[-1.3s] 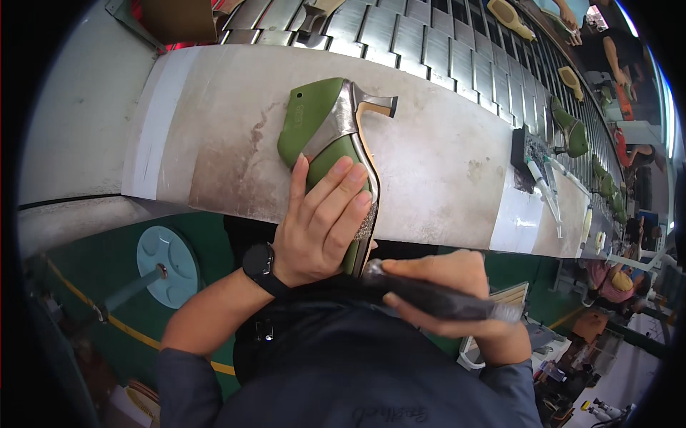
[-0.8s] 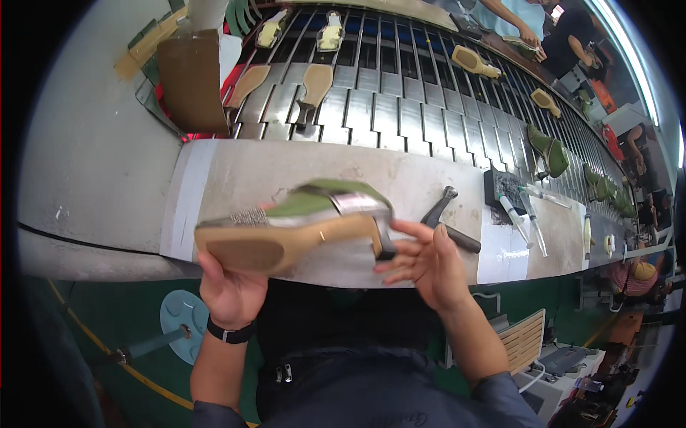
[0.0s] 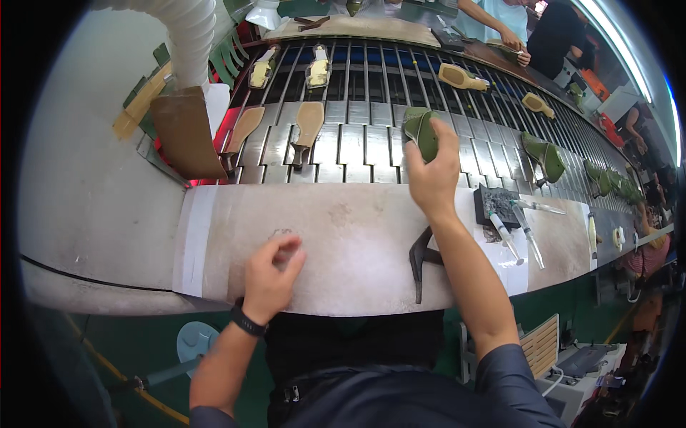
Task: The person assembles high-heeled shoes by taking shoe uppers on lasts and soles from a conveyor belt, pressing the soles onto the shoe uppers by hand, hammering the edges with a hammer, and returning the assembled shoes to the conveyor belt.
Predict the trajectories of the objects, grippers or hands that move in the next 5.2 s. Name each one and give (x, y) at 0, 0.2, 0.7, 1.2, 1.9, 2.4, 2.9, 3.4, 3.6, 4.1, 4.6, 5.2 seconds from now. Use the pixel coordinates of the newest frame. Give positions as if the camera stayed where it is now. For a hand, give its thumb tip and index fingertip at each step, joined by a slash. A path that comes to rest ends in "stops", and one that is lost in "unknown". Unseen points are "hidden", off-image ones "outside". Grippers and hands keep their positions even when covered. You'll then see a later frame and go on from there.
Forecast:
green high-heeled shoe on last with sole attached: (421, 134) (438, 135) stops
tan sole with heel: (308, 126) (308, 126) (357, 172) (342, 202) (370, 162) (371, 197) (389, 204) (386, 201) (389, 229) (414, 310) (365, 314) (362, 315)
green and silver shoe upper on last: (317, 67) (317, 67) (317, 67) (322, 63) (247, 200) (268, 252) (263, 255) (212, 281) (196, 267) (245, 300) (249, 358) (263, 345)
left hand: (301, 252)/(294, 237) (305, 163)/(288, 156) (398, 191)/(394, 179) (337, 75)/(303, 64) (250, 252)/(210, 208) (265, 289)/(225, 267) (265, 290)/(222, 270) (199, 280)/(178, 252) (186, 244)/(174, 208) (203, 242)/(221, 179) (210, 369)/(310, 265) (313, 413)/(328, 291)
right hand: (415, 138)/(432, 121) (370, 184)/(372, 179) (407, 157)/(399, 156) (390, 177)/(383, 167) (379, 166)/(395, 142) (348, 292)/(349, 270) (359, 217)/(359, 254) (365, 260)/(370, 242) (387, 292)/(388, 285) (384, 339)/(367, 338) (327, 370)/(308, 347) (323, 371)/(303, 365)

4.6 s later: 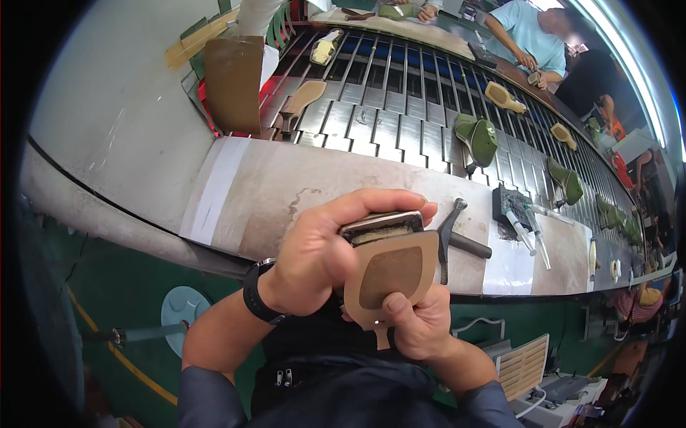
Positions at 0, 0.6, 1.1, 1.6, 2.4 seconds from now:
tan sole with heel: (390, 280) (387, 274) (389, 289) (415, 269) (426, 225)
green and silver shoe upper on last: (381, 228) (373, 225) (374, 237) (390, 210) (372, 217)
left hand: (347, 232)/(405, 187) (398, 310)/(415, 209) (398, 282)/(420, 213) (386, 210)/(427, 184) (403, 180)/(422, 128)
right hand: (386, 295)/(359, 283) (383, 296)/(358, 295) (381, 305)/(364, 317) (416, 277)/(382, 278) (434, 219)/(399, 229)

